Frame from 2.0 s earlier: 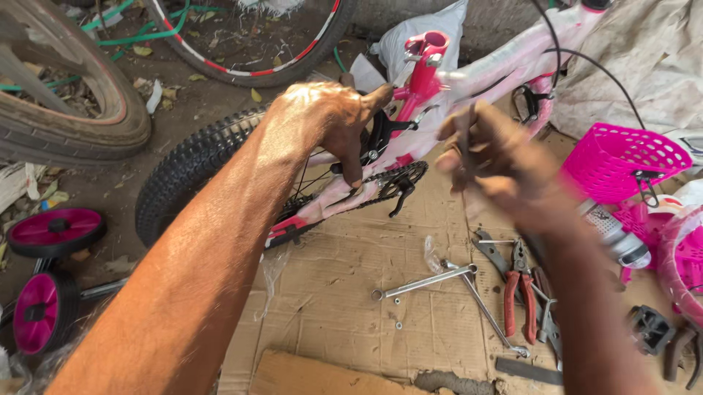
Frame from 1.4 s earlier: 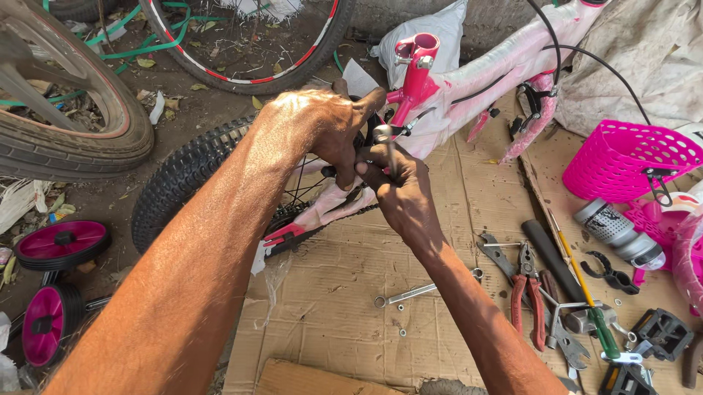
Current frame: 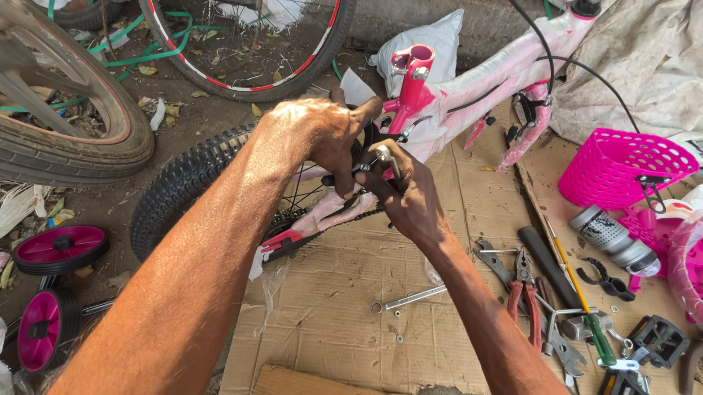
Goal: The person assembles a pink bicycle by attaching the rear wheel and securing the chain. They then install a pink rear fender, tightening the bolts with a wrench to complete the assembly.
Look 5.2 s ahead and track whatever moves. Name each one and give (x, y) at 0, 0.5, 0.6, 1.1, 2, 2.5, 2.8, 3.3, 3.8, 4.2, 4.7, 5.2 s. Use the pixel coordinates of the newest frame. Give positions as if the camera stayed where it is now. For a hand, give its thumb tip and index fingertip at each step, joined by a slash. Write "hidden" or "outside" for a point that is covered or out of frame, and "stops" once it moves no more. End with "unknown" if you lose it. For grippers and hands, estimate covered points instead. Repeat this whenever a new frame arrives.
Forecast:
silver ring wrench: (387, 162) (402, 162) (453, 143) (472, 79) (441, 103) (467, 120) (395, 100) (464, 156) (398, 158) (384, 196) (399, 259) (412, 314)
black brake caliper: (365, 143) (365, 148) (367, 148) (366, 153) (352, 145) (330, 142) (333, 140) (332, 134) (305, 94) (301, 98) (312, 113) (307, 104)
long white foam wrap: (325, 208) (325, 208) (325, 208) (325, 208) (325, 208) (325, 208) (325, 208) (325, 208) (325, 208) (342, 198) (313, 250) (338, 349)
left hand: (333, 196)/(371, 108) (336, 200)/(371, 105) (336, 202)/(372, 107) (336, 205)/(378, 104) (338, 188)/(356, 107) (325, 184)/(346, 92) (324, 183)/(350, 97) (329, 178)/(343, 87) (347, 140)/(277, 35) (336, 134)/(269, 58) (343, 151)/(266, 41) (339, 140)/(258, 36)
right hand: (363, 178)/(366, 159) (396, 164)/(391, 142) (414, 145)/(428, 112) (450, 75)/(444, 78) (430, 114)/(421, 78) (438, 102)/(436, 90) (354, 108)/(349, 119) (478, 110)/(467, 113) (372, 150)/(390, 135) (366, 180)/(370, 172) (335, 269)/(325, 262) (364, 337)/(362, 329)

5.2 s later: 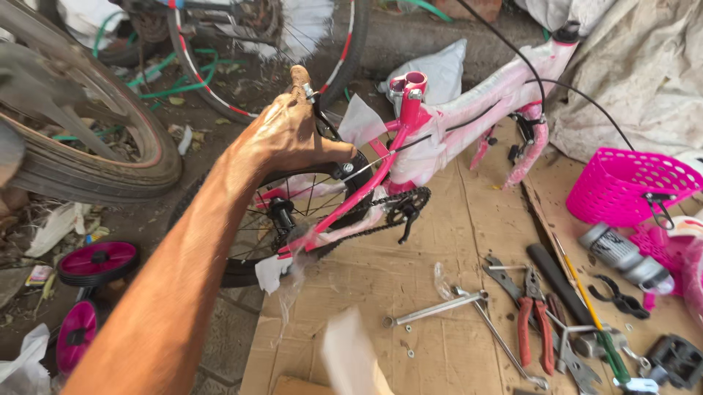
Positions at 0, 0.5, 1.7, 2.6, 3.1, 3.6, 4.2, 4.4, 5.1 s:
silver ring wrench: (413, 315) (423, 367) stops
black brake caliper: (325, 123) (332, 122) (335, 120) (338, 131) (338, 130) (318, 123) (304, 120) (312, 100) (279, 70)
pink plastic-wrapped fender: hidden hidden hidden outside outside outside outside outside (328, 257)
long white foam wrap: (347, 351) (332, 244) (261, 364) stops
small white foam wrap: hidden hidden (364, 120) (370, 170) (304, 373) (324, 305) stops
left hand: (352, 154)/(286, 65) (357, 155)/(290, 65) (356, 158)/(295, 67) (364, 163)/(301, 84) (357, 163)/(307, 80) (348, 156)/(317, 117) (340, 154)/(320, 109) (346, 127)/(304, 79) (274, 40)/(276, 50)
right hand: (372, 341)/(370, 334) (335, 272)/(345, 228) (389, 114)/(374, 87) (383, 173)/(378, 180) (316, 303)/(315, 299) outside outside (666, 291)/(689, 291) (389, 257)/(366, 241)

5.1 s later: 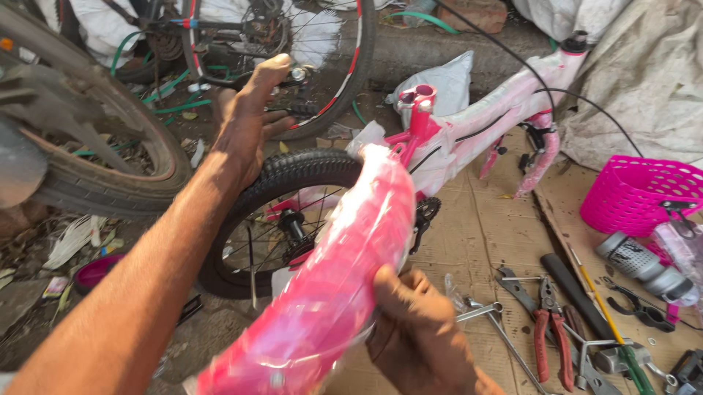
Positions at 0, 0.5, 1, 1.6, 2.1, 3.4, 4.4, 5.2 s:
black brake caliper: (286, 93) (171, 98) (138, 163) (167, 159) (269, 130) (408, 169) (380, 165) (383, 167)
pink plastic-wrapped fender: (335, 280) (303, 117) (269, 178) (283, 176) (283, 179) (276, 175) (267, 178) (264, 181)
left hand: (279, 67)/(282, 74) (152, 86)/(160, 110) (118, 154)/(139, 152) (178, 139)/(179, 148) (324, 146)/(242, 72) (338, 190)/(293, 151) (340, 190)/(306, 136) (340, 193)/(305, 142)
right hand: (397, 277)/(375, 260) (462, 105)/(419, 93) (294, 170)/(292, 174) (298, 187)/(294, 199) (355, 150)/(357, 134) (419, 176)/(423, 155) (386, 165)/(386, 156) (382, 171)/(393, 151)

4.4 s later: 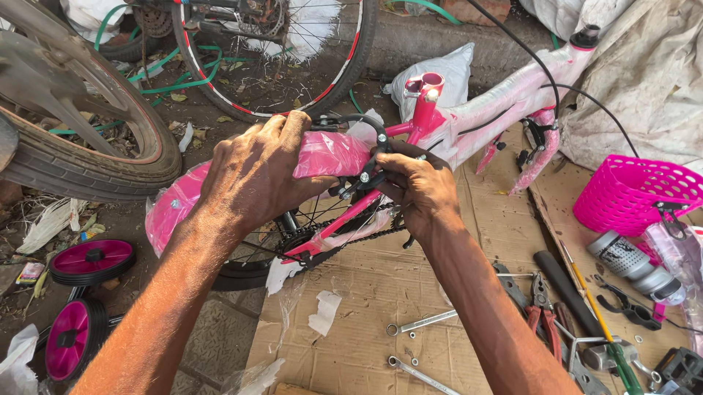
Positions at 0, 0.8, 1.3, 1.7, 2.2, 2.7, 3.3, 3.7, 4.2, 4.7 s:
black brake caliper: (376, 159) (379, 161) (381, 167) (385, 163) (374, 171) (380, 175) (380, 165) stops
pink plastic-wrapped fender: (258, 170) (255, 174) (261, 184) (266, 185) (254, 182) (259, 178) (267, 173) (259, 169) (253, 175) (242, 169)
left hand: (335, 184)/(300, 127) (335, 187)/(299, 133) (328, 155)/(295, 159) (354, 145)/(316, 149) (339, 199)/(318, 146) (327, 192)/(322, 147) (352, 209)/(336, 140) (374, 224)/(326, 167) (369, 207)/(331, 179) (380, 211)/(347, 175)
right hand: (383, 159)/(382, 149) (378, 165)/(390, 144) (386, 169)/(387, 157) (386, 172)/(391, 157) (378, 182)/(383, 159) (384, 170)/(385, 158) (389, 161)/(400, 168) (392, 159)/(401, 167) (401, 162)/(406, 167) (452, 289)/(442, 279)

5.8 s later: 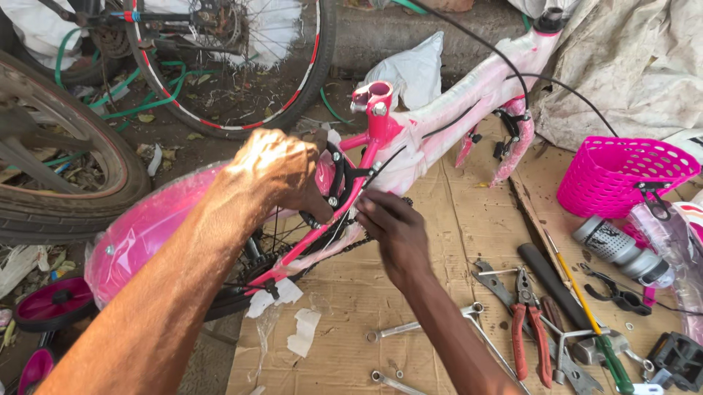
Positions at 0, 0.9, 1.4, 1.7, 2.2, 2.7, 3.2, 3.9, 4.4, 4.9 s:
pink plastic-wrapped fender: (192, 206) (192, 209) (192, 211) (194, 211) (196, 213) (194, 211) (197, 210) (191, 212) (176, 174) (193, 188)
left hand: (325, 226)/(298, 179) (326, 226)/(299, 181) (325, 227)/(302, 179) (325, 227)/(299, 182) (323, 225)/(300, 184) (326, 229)/(303, 182) (322, 225)/(302, 183) (321, 226)/(296, 180) (300, 200)/(252, 158) (319, 206)/(309, 142)
right hand: (373, 210)/(369, 202) (346, 178)/(345, 159) (347, 179)/(346, 159) (348, 177)/(347, 165) (351, 176)/(349, 164) (355, 171)/(351, 163) (365, 175)/(353, 165) (350, 183)/(345, 160) (341, 182)/(342, 154) (345, 173)/(345, 155)

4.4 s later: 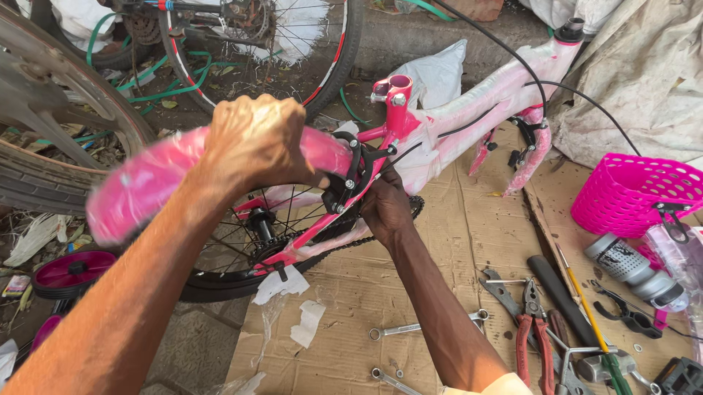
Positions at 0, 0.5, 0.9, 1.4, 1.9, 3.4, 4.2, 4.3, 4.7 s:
silver ring wrench: (400, 385) (400, 385) (400, 385) (400, 385) (400, 385) (377, 237) (387, 227) (440, 196) (401, 246)
pink plastic-wrapped fender: (209, 154) (223, 169) (218, 169) (215, 173) (202, 168) (218, 180) stops
left hand: (325, 189)/(281, 145) (342, 197)/(337, 134) (338, 220)/(334, 144) (332, 217)/(330, 154) (329, 211)/(310, 167) (325, 197)/(323, 157) (324, 189)/(326, 156) (324, 191)/(324, 158) (328, 191)/(311, 165)
right hand: (362, 177)/(365, 149) (367, 169)/(368, 151) (368, 168)/(369, 149) (366, 177)/(366, 146) (410, 258)/(405, 255) (367, 201)/(362, 180) (378, 194)/(373, 171) (395, 175)/(385, 166) (394, 231)/(387, 210)

